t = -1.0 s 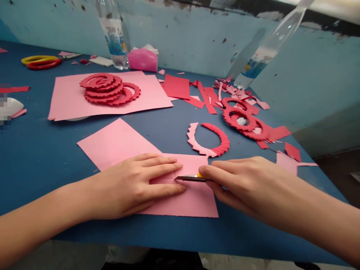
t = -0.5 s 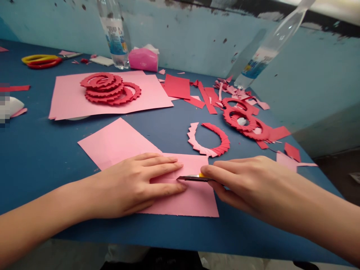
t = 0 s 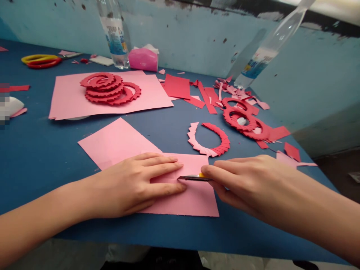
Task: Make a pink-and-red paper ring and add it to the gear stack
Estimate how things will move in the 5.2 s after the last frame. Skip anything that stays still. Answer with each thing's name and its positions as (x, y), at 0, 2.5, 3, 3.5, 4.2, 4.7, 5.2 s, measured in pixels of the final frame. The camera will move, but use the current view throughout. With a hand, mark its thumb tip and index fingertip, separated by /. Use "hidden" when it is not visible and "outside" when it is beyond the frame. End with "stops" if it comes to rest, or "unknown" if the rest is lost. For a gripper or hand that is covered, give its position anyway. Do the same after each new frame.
yellow utility knife: (204, 178) hidden (239, 182) (268, 194) outside (335, 202) (279, 193)
creased pink paper sheet: (175, 185) (175, 185) (175, 185) (175, 185) (173, 193) (177, 186) (171, 193)
left hand: (163, 193)/(185, 187) (162, 192)/(186, 188) (161, 192)/(186, 188) (162, 196)/(185, 188) (175, 224)/(172, 203) (150, 203)/(186, 209) (155, 199)/(179, 203)

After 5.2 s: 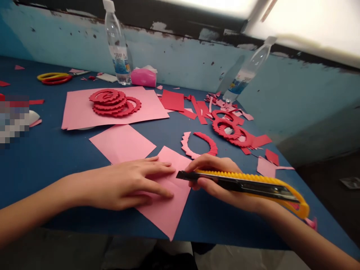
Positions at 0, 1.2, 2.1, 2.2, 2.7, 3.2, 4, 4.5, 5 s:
yellow utility knife: (245, 185) (228, 191) (228, 205) (228, 204) (232, 209) (237, 214) (245, 224) (254, 231) (258, 230)
right hand: (198, 181)/(190, 175) (183, 180)/(180, 180) (187, 184)/(181, 187) (186, 184)/(181, 187) (188, 186)/(184, 190) (192, 187)/(187, 192) (197, 192)/(193, 199) (203, 197)/(200, 206) (205, 198)/(201, 205)

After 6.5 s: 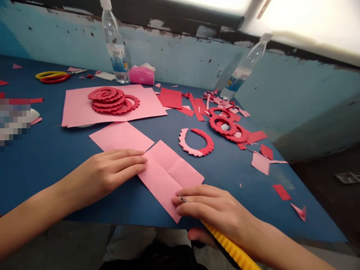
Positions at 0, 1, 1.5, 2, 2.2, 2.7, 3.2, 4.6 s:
yellow utility knife: (228, 248) (222, 187) (220, 191) (220, 194) (220, 196) (220, 200) (225, 206) (241, 229)
left hand: (129, 170)/(147, 168) (158, 196)/(170, 178) (159, 195)/(170, 177) (159, 196)/(169, 177) stops
right hand: (186, 239)/(178, 215) (179, 173)/(178, 172) (179, 174)/(177, 171) (178, 176)/(177, 174) (179, 177)/(178, 175) (179, 178)/(177, 176) (184, 180)/(179, 179) (196, 192)/(192, 191)

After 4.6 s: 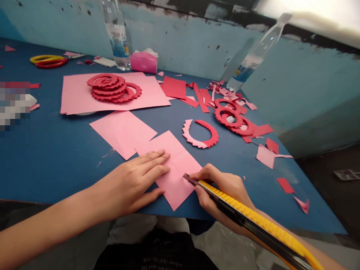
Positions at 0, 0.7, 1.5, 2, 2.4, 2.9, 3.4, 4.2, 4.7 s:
yellow utility knife: (247, 219) (256, 232) (271, 228) (252, 231) (214, 250) (233, 192) (230, 197) (229, 213) (233, 220)
right hand: (200, 183)/(196, 182) (211, 193)/(206, 194) (220, 195)/(213, 195) (203, 192)/(194, 184) (178, 234)/(172, 207) (186, 170)/(184, 166) (184, 173)/(183, 171) (185, 177)/(182, 176) (187, 181)/(185, 180)

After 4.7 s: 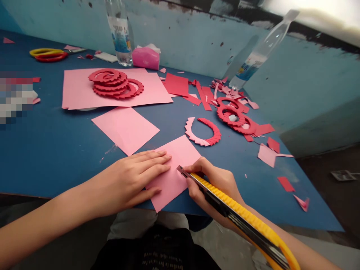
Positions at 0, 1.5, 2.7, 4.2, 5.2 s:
yellow utility knife: (236, 216) (246, 232) (247, 190) (250, 178) (250, 178)
creased pink paper sheet: (173, 170) (173, 170) (171, 170) (177, 147) (185, 156)
left hand: (159, 188)/(172, 167) (159, 188)/(171, 168) (178, 162)/(181, 136) (181, 133)/(173, 117) (180, 150)/(165, 151)
right hand: (190, 177)/(189, 177) (209, 195)/(206, 197) (220, 146)/(207, 145) (195, 128)/(196, 130) (193, 131)/(195, 140)

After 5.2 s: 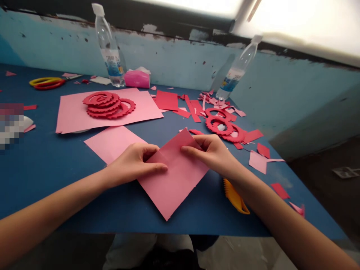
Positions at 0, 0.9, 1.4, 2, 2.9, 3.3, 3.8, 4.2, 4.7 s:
creased pink paper sheet: (173, 173) (172, 181) (150, 169) (147, 179) stops
small pink paper rectangle: hidden hidden (189, 163) (162, 155) (158, 166) stops
small pink paper strip: hidden hidden (192, 143) (204, 127) (171, 150) (172, 146) (174, 150) stops
left hand: (169, 167)/(155, 168) (167, 163)/(147, 167) (159, 148)/(154, 146) (164, 154)/(151, 158) (164, 148)/(159, 147) (167, 150)/(165, 144) (167, 151)/(164, 147) stops
right hand: (180, 147)/(184, 154) (180, 150)/(185, 157) (192, 136)/(191, 140) (210, 123)/(217, 127) (174, 166)/(179, 149) (181, 150)/(184, 152) (179, 152)/(185, 143) (180, 149)/(183, 146) (180, 148)/(183, 147)

